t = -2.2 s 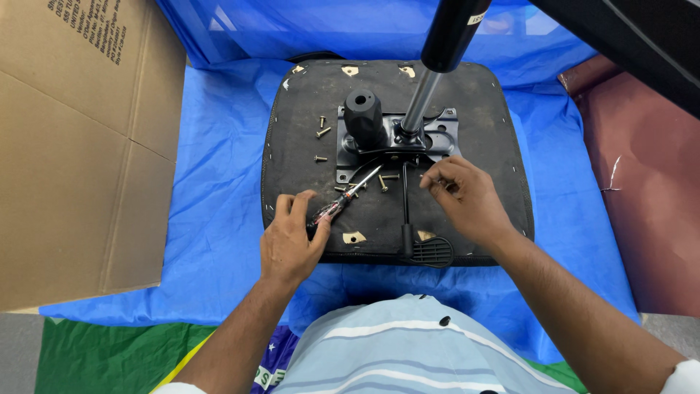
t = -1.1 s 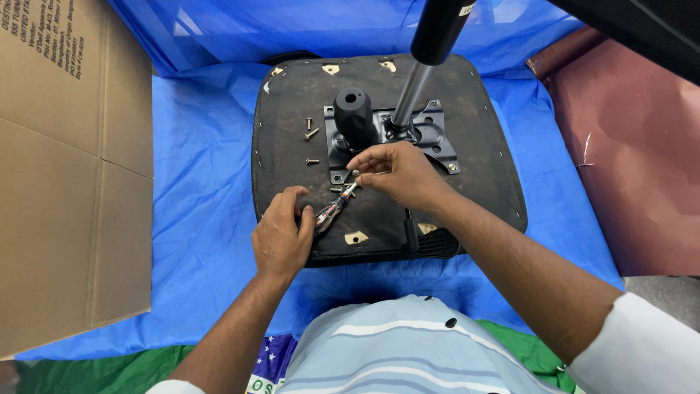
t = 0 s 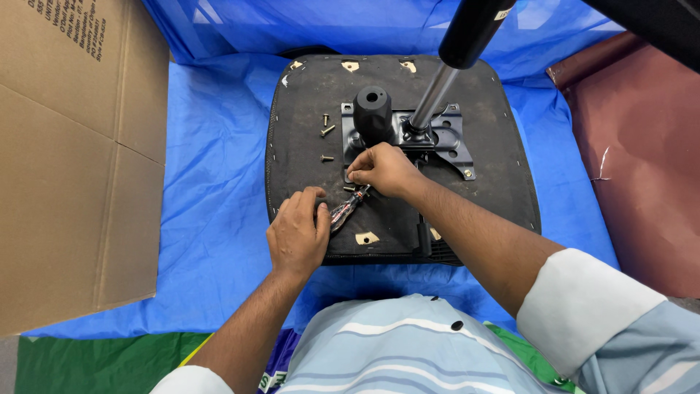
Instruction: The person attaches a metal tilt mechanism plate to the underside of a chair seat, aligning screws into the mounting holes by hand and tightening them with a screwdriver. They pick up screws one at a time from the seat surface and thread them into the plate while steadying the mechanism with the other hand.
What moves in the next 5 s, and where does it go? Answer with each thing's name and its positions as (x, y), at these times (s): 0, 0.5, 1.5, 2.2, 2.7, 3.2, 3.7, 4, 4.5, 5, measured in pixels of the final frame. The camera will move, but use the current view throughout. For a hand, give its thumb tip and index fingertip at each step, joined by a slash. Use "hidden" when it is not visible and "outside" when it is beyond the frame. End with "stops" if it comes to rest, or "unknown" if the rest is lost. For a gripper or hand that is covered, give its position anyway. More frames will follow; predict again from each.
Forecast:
screwdriver with patterned handle: (349, 206) (343, 209) (291, 159) (324, 148) (329, 144) (346, 135) (351, 131) stops
left hand: (322, 205)/(321, 195) (349, 223)/(329, 203) (294, 150)/(284, 145) (334, 138)/(321, 134) (341, 139)/(326, 131) (346, 147)/(345, 137) (352, 132)/(341, 129) (362, 137)/(338, 133) (368, 136)/(341, 131) (368, 137)/(339, 131)

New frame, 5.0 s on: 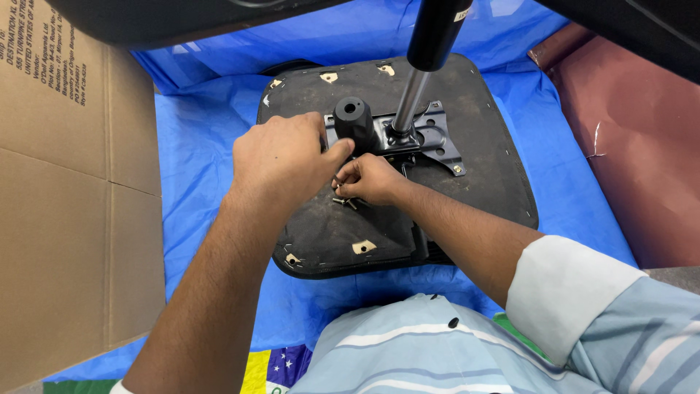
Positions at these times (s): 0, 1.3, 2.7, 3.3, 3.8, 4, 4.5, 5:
left hand: (340, 153)/(312, 150) (338, 164)/(322, 143) (327, 162)/(313, 143) (336, 141)/(311, 140) (329, 145)/(321, 140) (334, 160)/(324, 143) (331, 160)/(322, 144) (339, 138)/(316, 139)

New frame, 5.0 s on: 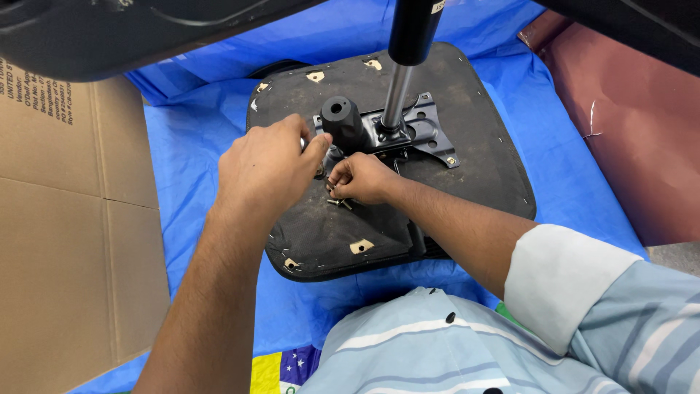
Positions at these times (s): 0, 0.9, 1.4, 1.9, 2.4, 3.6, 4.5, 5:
screwdriver with patterned handle: (307, 151) (305, 160) (304, 163) (306, 163) (304, 159) (299, 164) stops
left hand: (322, 142)/(300, 144) (312, 170)/(303, 148) (309, 174)/(297, 154) (312, 172)/(297, 153) (316, 149)/(292, 154) (304, 176)/(292, 156) (304, 181)/(287, 156) (305, 174)/(286, 157)

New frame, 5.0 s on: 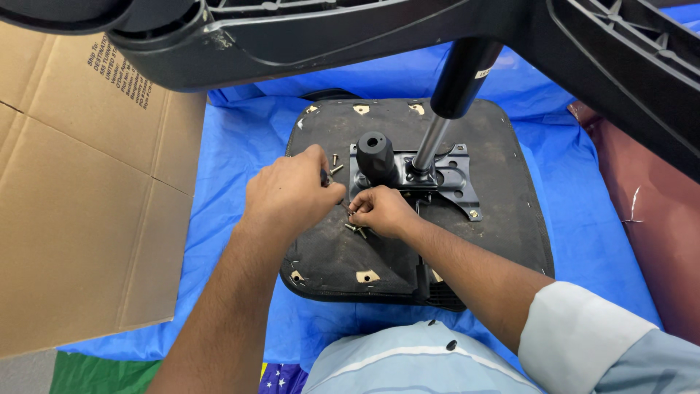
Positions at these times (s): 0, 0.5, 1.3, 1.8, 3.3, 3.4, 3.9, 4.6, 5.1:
screwdriver with patterned handle: (327, 181) (336, 191) (335, 185) (339, 184) (336, 185) (337, 182) (339, 189) (341, 182) (340, 177)
left hand: (331, 190)/(317, 171) (340, 170)/(318, 171) (335, 194)/(328, 174) (346, 192)/(328, 176) (346, 194)/(325, 177) (347, 179)/(327, 177) (341, 188)/(329, 180) (348, 193)/(333, 180) (352, 172)/(328, 176)

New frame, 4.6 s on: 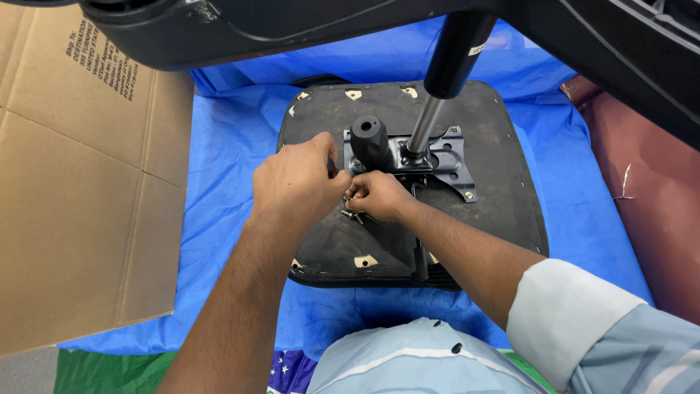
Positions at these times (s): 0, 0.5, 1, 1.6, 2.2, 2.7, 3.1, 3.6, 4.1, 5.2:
left hand: (341, 179)/(325, 166) (343, 157)/(320, 163) (334, 153)/(319, 155) (332, 173)/(315, 149) (338, 157)/(313, 158) (340, 163)/(324, 157) (342, 166)/(323, 163) (333, 178)/(313, 163) (332, 180)/(319, 161) (339, 172)/(316, 169)

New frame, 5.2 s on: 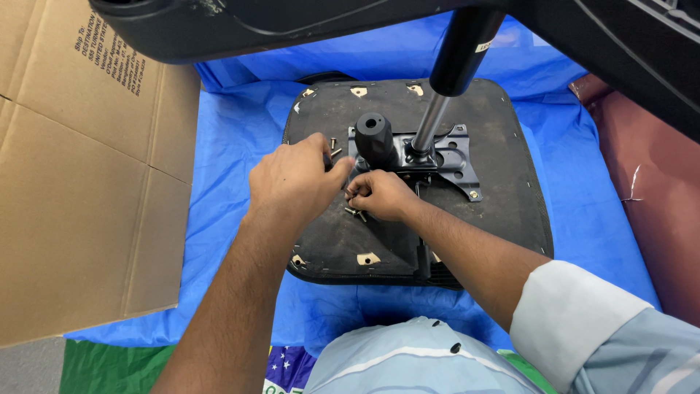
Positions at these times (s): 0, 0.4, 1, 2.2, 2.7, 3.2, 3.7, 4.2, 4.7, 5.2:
screwdriver with patterned handle: (330, 164) (332, 167) (334, 166) (334, 163) (330, 162) (330, 157) (334, 157) (333, 154) (337, 157) (342, 150)
left hand: (343, 168)/(319, 165) (337, 177)/(323, 164) (349, 166)/(326, 165) (339, 171)/(330, 152) (329, 169)/(326, 147) (344, 153)/(323, 153) (338, 155)/(328, 149) (339, 165)/(327, 148) (345, 156)/(329, 151) (344, 158)/(331, 152)

